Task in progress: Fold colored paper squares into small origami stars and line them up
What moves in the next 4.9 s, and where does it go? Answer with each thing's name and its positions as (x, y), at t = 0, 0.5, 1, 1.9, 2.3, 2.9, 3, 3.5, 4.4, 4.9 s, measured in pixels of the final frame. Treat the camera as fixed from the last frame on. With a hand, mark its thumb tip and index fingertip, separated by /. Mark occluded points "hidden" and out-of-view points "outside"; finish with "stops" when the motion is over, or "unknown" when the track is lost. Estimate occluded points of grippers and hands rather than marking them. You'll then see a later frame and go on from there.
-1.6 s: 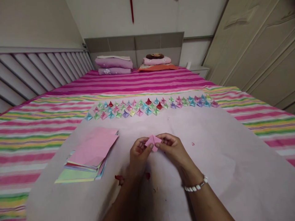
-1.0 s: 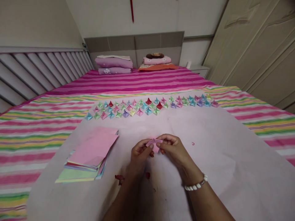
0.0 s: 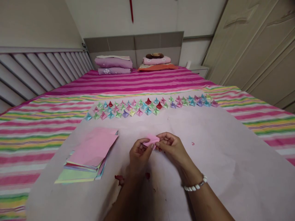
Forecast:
folded pink origami paper: (152, 141) (153, 141) (153, 145) (150, 148) (150, 148) (150, 149) (150, 149) (155, 149) (154, 150) (157, 147)
left hand: (154, 144)/(149, 140) (156, 146)/(152, 141) (152, 143)/(151, 142) (156, 146)/(154, 145) (157, 146)/(156, 145) (157, 148)/(159, 144) (156, 148)/(159, 145) (162, 153)/(161, 146) (160, 150)/(159, 145) (154, 148)/(157, 139)
right hand: (155, 144)/(157, 137) (158, 140)/(156, 134) (159, 143)/(156, 141) (158, 145)/(156, 142) (157, 144)/(158, 143) (159, 144)/(159, 138) (159, 144)/(160, 138) (159, 143)/(161, 137) (159, 142)/(159, 136) (163, 139)/(162, 135)

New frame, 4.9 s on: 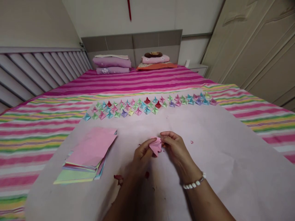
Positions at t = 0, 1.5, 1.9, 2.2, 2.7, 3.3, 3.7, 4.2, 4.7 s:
right hand: (161, 138)/(161, 135) (154, 143)/(157, 141) (155, 144)/(158, 143) (153, 145)/(156, 144) (154, 145)/(154, 143) (152, 145)/(153, 143) (155, 144)/(154, 143) (156, 142)/(152, 142) (155, 144)/(154, 141)

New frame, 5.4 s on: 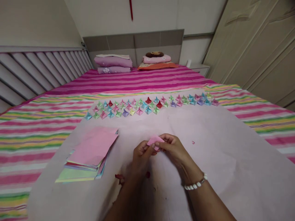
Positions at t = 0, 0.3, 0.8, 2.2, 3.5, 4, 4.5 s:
left hand: (155, 143)/(157, 145) (154, 142)/(157, 146) (149, 140)/(154, 148) (154, 144)/(156, 150) (152, 146)/(154, 144) (156, 145)/(151, 138) (156, 144)/(155, 142)

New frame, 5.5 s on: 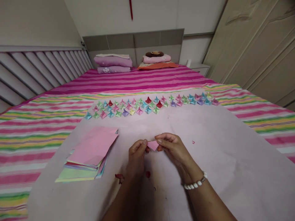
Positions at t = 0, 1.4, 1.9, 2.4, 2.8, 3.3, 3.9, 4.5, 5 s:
folded pink origami paper: (153, 145) (150, 140) (153, 142) (155, 143) (156, 141) (154, 141) (154, 145) (152, 148) (154, 143)
left hand: (147, 140)/(149, 148) (152, 142)/(151, 135) (152, 143)/(154, 136) (150, 145)/(153, 140) (154, 147)/(156, 140) (152, 142)/(149, 140) (151, 141)/(151, 147) (150, 141)/(151, 146) (154, 143)/(151, 142)
right hand: (157, 140)/(156, 138) (155, 142)/(156, 140) (155, 141)/(154, 138) (157, 143)/(155, 141) (159, 138)/(156, 138) (155, 143)/(155, 140) (150, 149)/(155, 154) (152, 148)/(152, 142) (156, 143)/(157, 139)

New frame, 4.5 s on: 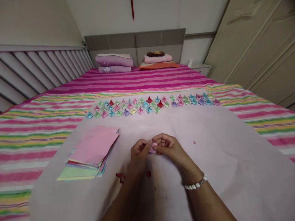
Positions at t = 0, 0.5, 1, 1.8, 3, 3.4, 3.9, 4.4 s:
folded pink origami paper: (153, 148) (155, 143) (155, 144) (155, 145) (154, 142) (153, 141) (151, 141) (157, 142)
right hand: (153, 148)/(153, 142) (157, 143)/(158, 139) (155, 144)/(155, 140) (158, 145)/(158, 144) (158, 142)/(156, 130) (158, 139)/(158, 127) (157, 144)/(152, 134) (157, 142)/(158, 142)

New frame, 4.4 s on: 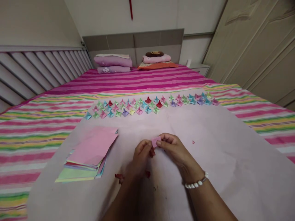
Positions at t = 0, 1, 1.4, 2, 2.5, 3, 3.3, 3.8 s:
left hand: (151, 141)/(154, 146) (155, 144)/(155, 145) (153, 144)/(155, 144) (157, 144)/(151, 139) (153, 143)/(155, 144) (149, 141)/(154, 146) (149, 140)/(154, 147) (154, 144)/(155, 142)
right hand: (156, 142)/(157, 142) (158, 144)/(158, 143) (158, 144)/(159, 141) (156, 143)/(156, 136) (154, 144)/(156, 141) (155, 141)/(158, 144) (155, 139)/(157, 140) (158, 137)/(160, 141)

